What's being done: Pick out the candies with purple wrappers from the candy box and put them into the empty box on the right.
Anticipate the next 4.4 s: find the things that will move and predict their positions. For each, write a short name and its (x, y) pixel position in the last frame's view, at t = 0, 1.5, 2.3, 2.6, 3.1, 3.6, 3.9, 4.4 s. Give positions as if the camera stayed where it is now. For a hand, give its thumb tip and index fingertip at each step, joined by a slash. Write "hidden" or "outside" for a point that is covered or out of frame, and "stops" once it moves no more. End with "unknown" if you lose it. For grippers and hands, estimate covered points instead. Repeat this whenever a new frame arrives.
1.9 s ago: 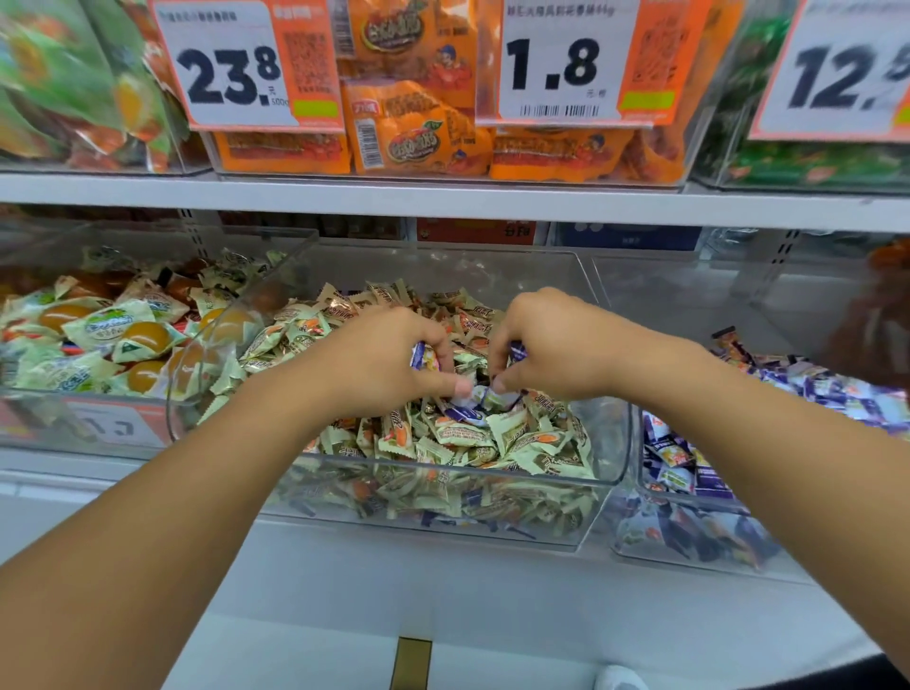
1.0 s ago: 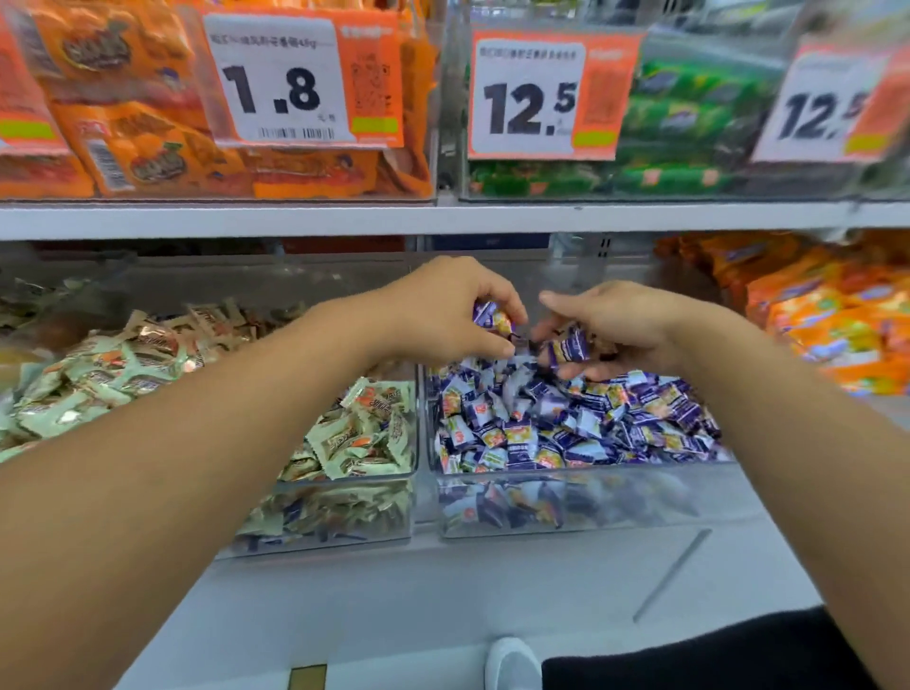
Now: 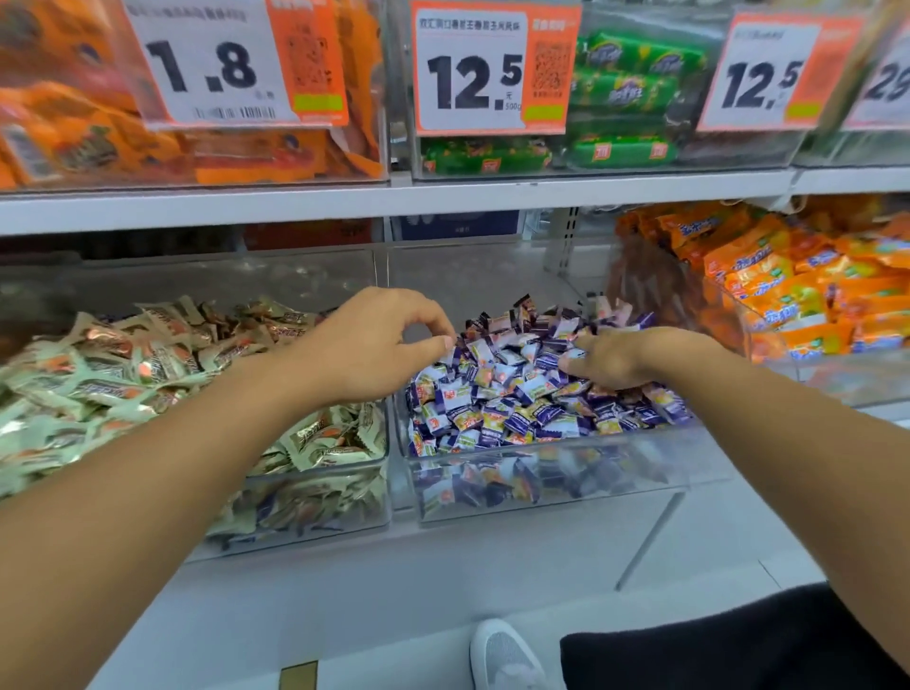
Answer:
bunch of purple-wrapped candies: hidden hidden (183, 363) (232, 389) (222, 373) (291, 314) (469, 328) hidden
bunch of purple-wrapped candies: hidden (291, 424) (274, 427) (287, 329) (282, 396) (343, 293) (528, 291) hidden
left hand: (453, 335)/(454, 341) (244, 376)/(232, 353) (227, 362)/(227, 382) (252, 444)/(260, 394) (259, 394)/(242, 405) (283, 281)/(275, 309) (477, 289)/(468, 299) (305, 400)/(310, 355)
right hand: (559, 358)/(578, 336) (296, 398)/(302, 370) (262, 449)/(277, 434) (276, 342)/(300, 349) (268, 433)/(298, 410) (324, 323)/(358, 327) (503, 316)/(514, 328) (454, 411)/(433, 399)

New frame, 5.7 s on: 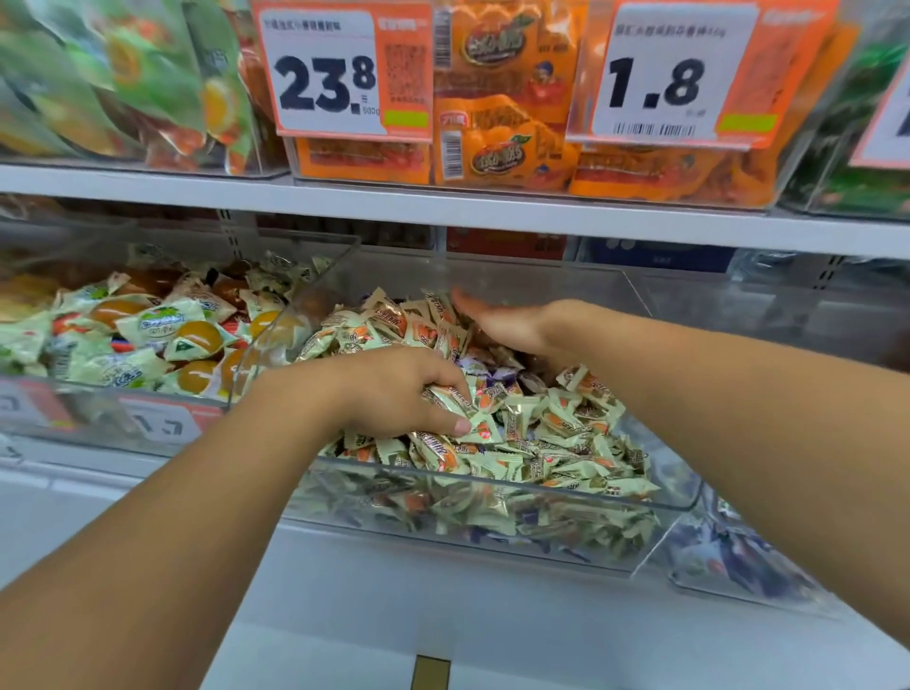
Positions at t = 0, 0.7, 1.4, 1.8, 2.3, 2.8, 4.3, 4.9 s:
bunch of purple-wrapped candies: hidden hidden hidden (488, 357) hidden hidden (496, 326) (464, 329)
bunch of purple-wrapped candies: hidden hidden (543, 452) (543, 452) (564, 444) (553, 440) (562, 343) (538, 345)
left hand: (475, 425)/(474, 401) (461, 424)/(464, 403) (491, 452)/(487, 380) (500, 366)/(455, 391) (533, 451)/(514, 411) (519, 432)/(474, 417) (520, 328)/(497, 346) (482, 337)/(452, 351)
right hand: (448, 280)/(475, 312) (452, 277)/(475, 302) (552, 445)/(501, 374) (566, 417)/(539, 373) (569, 435)/(556, 430) (539, 457)/(544, 438) (520, 319)/(523, 331) (514, 342)/(537, 348)

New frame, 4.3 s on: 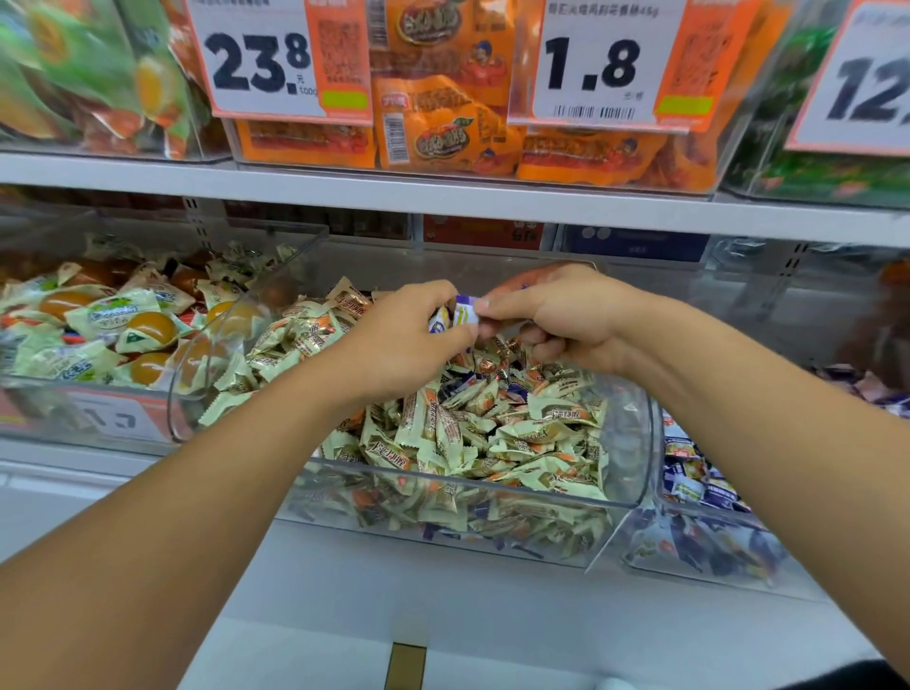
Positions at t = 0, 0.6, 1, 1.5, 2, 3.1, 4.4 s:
bunch of purple-wrapped candies: (454, 314) (422, 318) (402, 331) (397, 344) (390, 325) (440, 358) (712, 345)
bunch of purple-wrapped candies: (518, 330) (496, 333) (526, 364) (470, 376) (467, 328) (483, 362) (792, 372)
left hand: (476, 315)/(455, 334) (440, 325)/(410, 339) (419, 338)/(394, 348) (419, 350)/(393, 360) (416, 334)/(394, 335) (449, 370)/(448, 364) (742, 393)/(770, 304)
right hand: (478, 307)/(482, 319) (474, 330)/(497, 336) (514, 402)/(518, 381) (469, 414)/(479, 383) (439, 372)/(471, 358) (474, 385)/(498, 371) (782, 351)/(769, 364)

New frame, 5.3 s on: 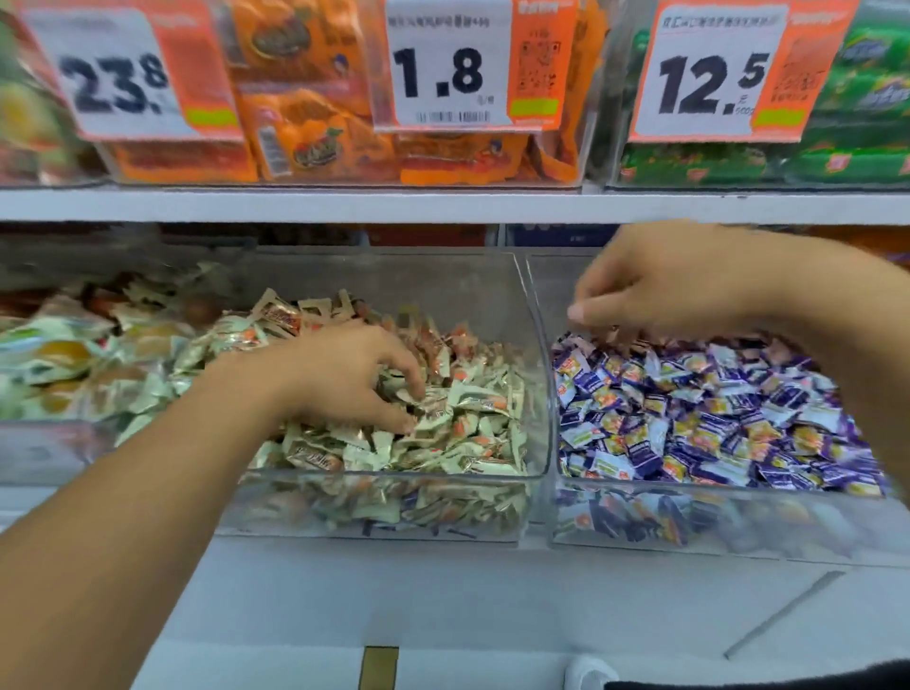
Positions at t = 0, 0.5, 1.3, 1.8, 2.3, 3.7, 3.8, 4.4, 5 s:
bunch of purple-wrapped candies: hidden hidden hidden hidden hidden (407, 378) (407, 378) (391, 370) (415, 334)
left hand: (421, 427)/(424, 399) (335, 377)/(343, 379) (362, 445)/(387, 404) (353, 438)/(377, 382) (338, 445)/(379, 382) (367, 377)/(368, 344) (356, 363)/(360, 337) (316, 328)/(375, 298) (387, 388)/(371, 377)
right hand: (566, 312)/(599, 339) (429, 392)/(434, 391) (368, 318)/(413, 374) unknown

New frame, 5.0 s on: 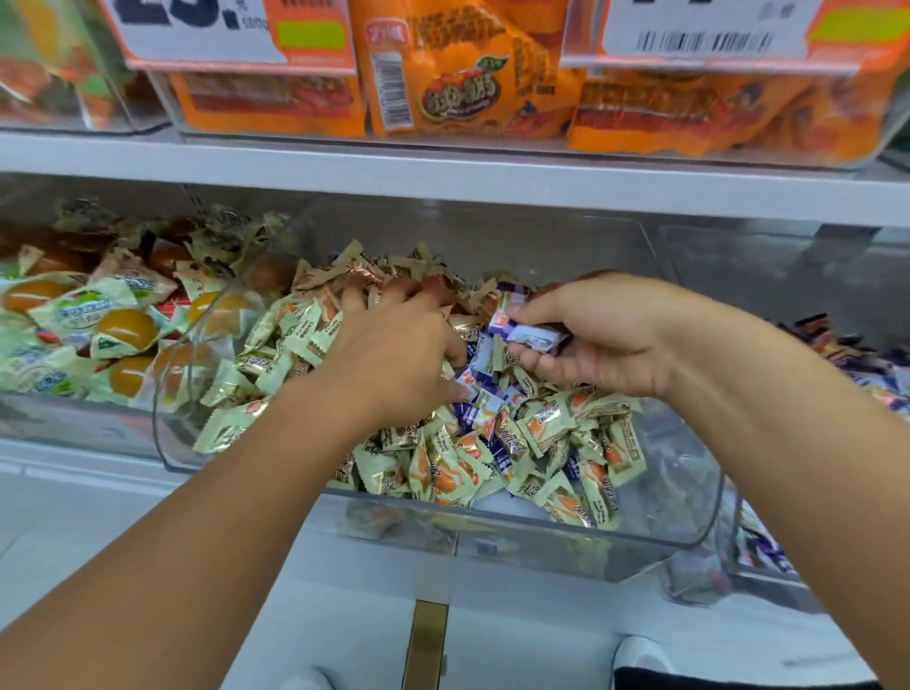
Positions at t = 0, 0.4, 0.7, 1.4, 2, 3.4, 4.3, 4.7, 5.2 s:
bunch of purple-wrapped candies: (525, 331) (548, 346) hidden hidden (541, 365) (822, 357) hidden hidden hidden
bunch of purple-wrapped candies: (468, 378) (440, 302) (438, 323) (493, 401) (491, 396) (796, 380) hidden hidden hidden
bunch of purple-wrapped candies: hidden hidden hidden hidden hidden hidden (485, 475) (531, 375) (565, 330)
left hand: (482, 389)/(461, 370) (457, 312)/(426, 314) (452, 325)/(451, 325) (515, 426)/(477, 398) (521, 392)/(506, 354) (812, 383)/(817, 321) (474, 461)/(438, 463) (502, 480)/(465, 449) (470, 441)/(464, 442)
right hand: (504, 318)/(502, 331) (481, 312)/(514, 342) (469, 434)/(469, 401) (524, 424)/(515, 403) (541, 354)/(558, 372) (854, 334)/(828, 348) (495, 482)/(491, 445) (518, 399)/(558, 390) (556, 335)/(551, 342)

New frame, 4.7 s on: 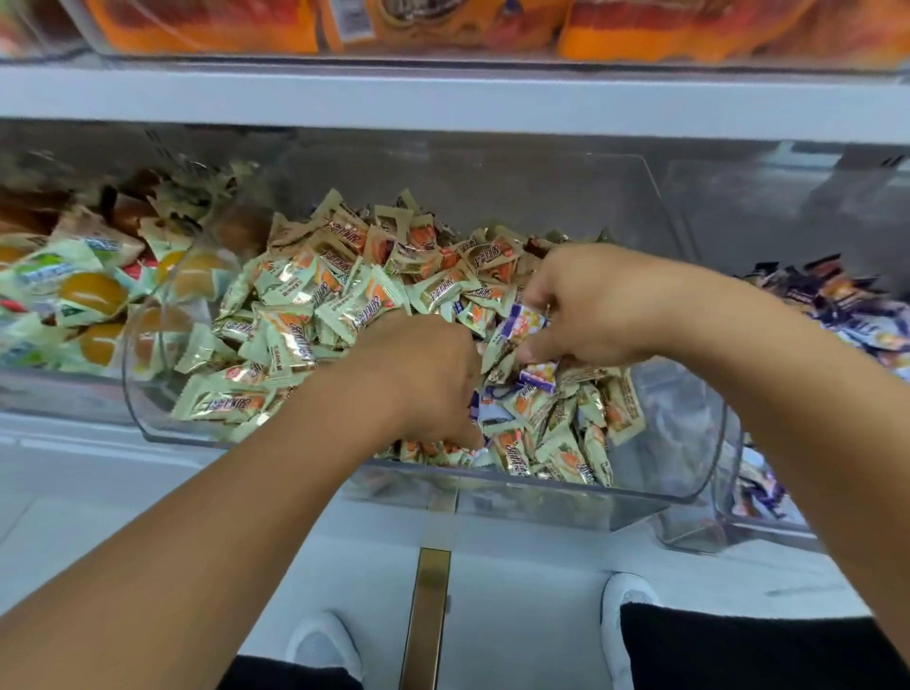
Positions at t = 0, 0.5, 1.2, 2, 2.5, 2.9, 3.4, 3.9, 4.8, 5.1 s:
bunch of purple-wrapped candies: (525, 330) (560, 280) (575, 253) (591, 264) (557, 319) (562, 285) (563, 283) hidden hidden (589, 269)
bunch of purple-wrapped candies: hidden hidden hidden (502, 414) (490, 316) (512, 312) (486, 310) (518, 314) (478, 326) (503, 308)
left hand: (496, 437)/(458, 407) (463, 400)/(457, 401) (475, 329)/(466, 341) (504, 421)/(505, 385) (490, 323)/(462, 342) (519, 318)/(488, 327) (494, 318)/(494, 300) (589, 333)/(530, 317) (530, 336)/(496, 336) (518, 315)/(516, 299)
right hand: (511, 355)/(553, 345) (551, 285)/(545, 294) (536, 273)/(522, 293) (578, 302)/(577, 304) (588, 344)/(554, 306) (536, 335)/(578, 307) (587, 287)/(600, 301) (591, 317)/(600, 307) (584, 355)/(592, 314) (572, 326)/(604, 305)

